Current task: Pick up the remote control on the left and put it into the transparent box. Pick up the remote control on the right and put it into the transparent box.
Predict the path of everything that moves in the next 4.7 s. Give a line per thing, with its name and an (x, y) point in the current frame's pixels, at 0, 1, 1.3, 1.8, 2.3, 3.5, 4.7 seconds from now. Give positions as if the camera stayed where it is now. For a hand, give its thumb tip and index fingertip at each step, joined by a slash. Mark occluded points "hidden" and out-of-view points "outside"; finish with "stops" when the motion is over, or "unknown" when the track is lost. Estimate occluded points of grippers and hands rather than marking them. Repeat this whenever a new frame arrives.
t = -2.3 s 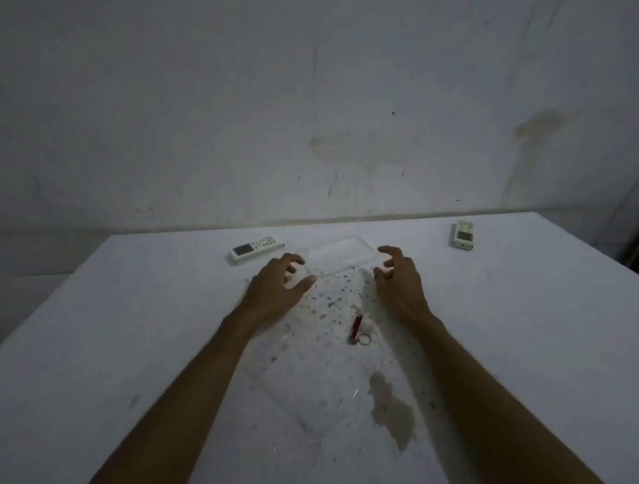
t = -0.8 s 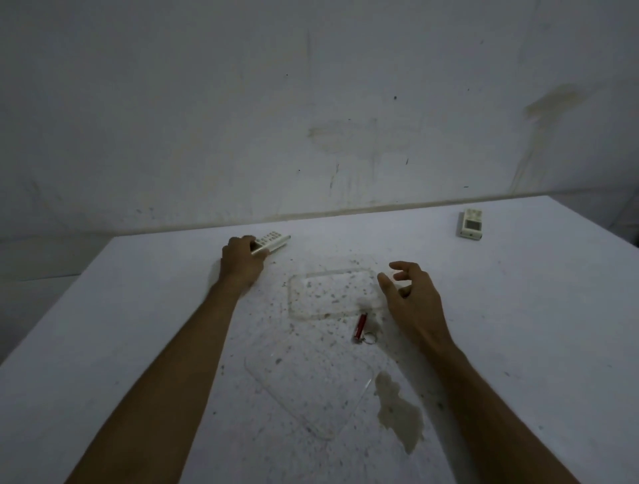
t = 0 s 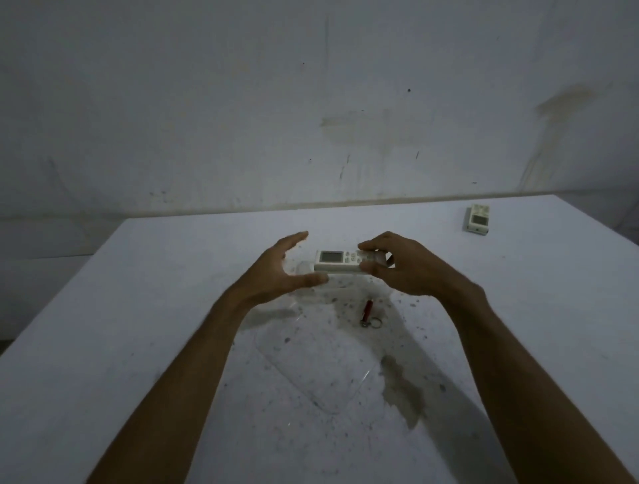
white remote control: (353, 260) (360, 285) stops
cream remote control: (478, 219) (478, 219) (478, 219) (478, 219) (478, 219) (376, 256) (349, 262)
left hand: (326, 276)/(307, 234) (329, 298)/(315, 253) (330, 296)/(309, 248) (431, 264)/(420, 251) (466, 256)/(440, 236) (365, 247)/(378, 248) (330, 294)/(312, 248)
right hand: (362, 263)/(361, 244) (370, 271)/(354, 268) (375, 272)/(358, 265) (456, 278)/(449, 269) (479, 214)/(498, 219) (394, 260)/(405, 236) (349, 273)/(346, 251)

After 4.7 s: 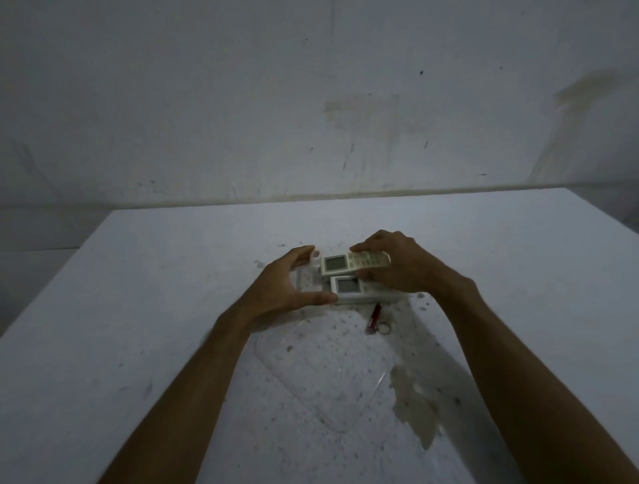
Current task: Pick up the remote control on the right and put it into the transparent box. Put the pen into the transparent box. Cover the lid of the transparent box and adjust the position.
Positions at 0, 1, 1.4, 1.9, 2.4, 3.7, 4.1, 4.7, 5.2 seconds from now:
cream remote control: (355, 261) hidden hidden (369, 267) stops
small red pen with key ring: (374, 318) (374, 318) (374, 318) (374, 318) hidden (327, 284) stops
transparent plastic lid: (323, 373) (323, 373) (323, 373) (323, 373) (323, 373) (323, 373) (323, 373) (323, 373) (330, 342)
left hand: (336, 298)/(315, 246) (337, 297)/(316, 247) (338, 297)/(317, 246) (319, 285)/(300, 256) (314, 280)/(293, 258) (336, 271)/(323, 272) (333, 263)/(304, 250) (303, 311)/(291, 291) (284, 301)/(295, 300)
right hand: (356, 273)/(351, 249) (324, 278)/(324, 277) (326, 281)/(321, 270) (375, 293)/(382, 297) (380, 309)/(385, 315) (385, 285)/(412, 261) (386, 285)/(418, 265) (372, 338)/(374, 336) (380, 323)/(380, 309)

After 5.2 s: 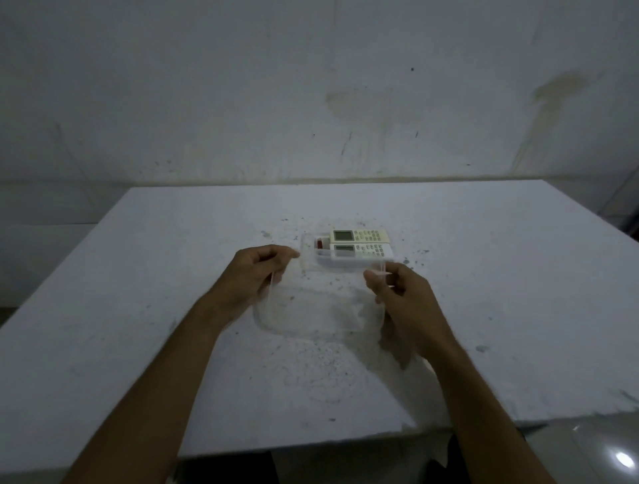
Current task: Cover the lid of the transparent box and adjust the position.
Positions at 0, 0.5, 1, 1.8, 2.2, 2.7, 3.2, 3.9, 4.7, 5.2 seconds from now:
transparent plastic lid: (326, 286) (338, 250) (358, 233) (356, 240) stops
left hand: (289, 254)/(298, 256) (293, 218)/(319, 241) (327, 216)/(325, 208) (321, 222)/(320, 215) (378, 246)/(364, 219) (377, 248)/(361, 219) (385, 255)/(365, 219) (389, 256)/(367, 217) (369, 256)/(356, 217) (362, 218)/(356, 215)
right hand: (368, 271)/(370, 264) (394, 255)/(384, 237) (399, 228)/(409, 206) (393, 232)/(397, 222) (388, 236)/(387, 220) (384, 223)/(387, 228) (398, 230)/(396, 230) (399, 230)/(396, 236) (395, 227)/(389, 217) (399, 228)/(393, 218)

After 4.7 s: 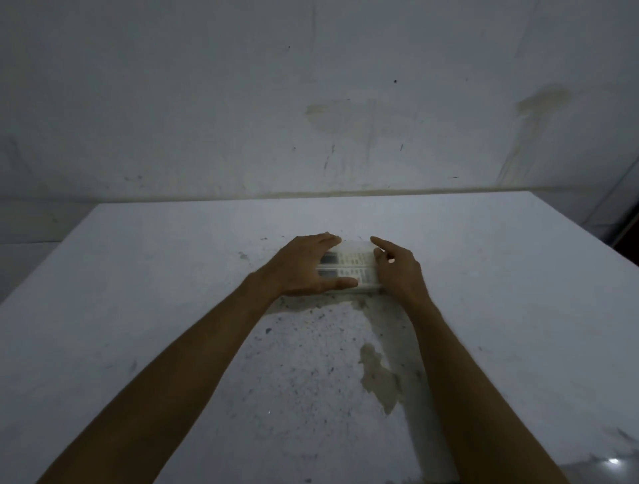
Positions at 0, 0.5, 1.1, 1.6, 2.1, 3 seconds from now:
white remote control: (346, 274) (346, 274) (346, 274) (346, 274) (344, 271) (341, 209)
cream remote control: (347, 258) (347, 258) (347, 258) (347, 258) (345, 257) (340, 196)
small red pen with key ring: (304, 274) (304, 274) (304, 274) (304, 274) (303, 268) (310, 204)
transparent plastic box: (339, 272) (339, 272) (339, 272) (339, 272) (337, 270) (337, 209)
transparent plastic lid: (340, 263) (340, 266) (339, 267) (343, 268) (339, 263) (337, 197)
left hand: (352, 282)/(338, 237) (343, 241)/(338, 235) (305, 246)/(306, 238) (331, 278)/(300, 244) (283, 237)/(275, 229) (291, 230)/(284, 214)
right hand: (379, 248)/(372, 237) (383, 249)/(377, 237) (383, 249)/(383, 241) (388, 273)/(391, 262) (337, 285)/(342, 270) (341, 215)/(336, 207)

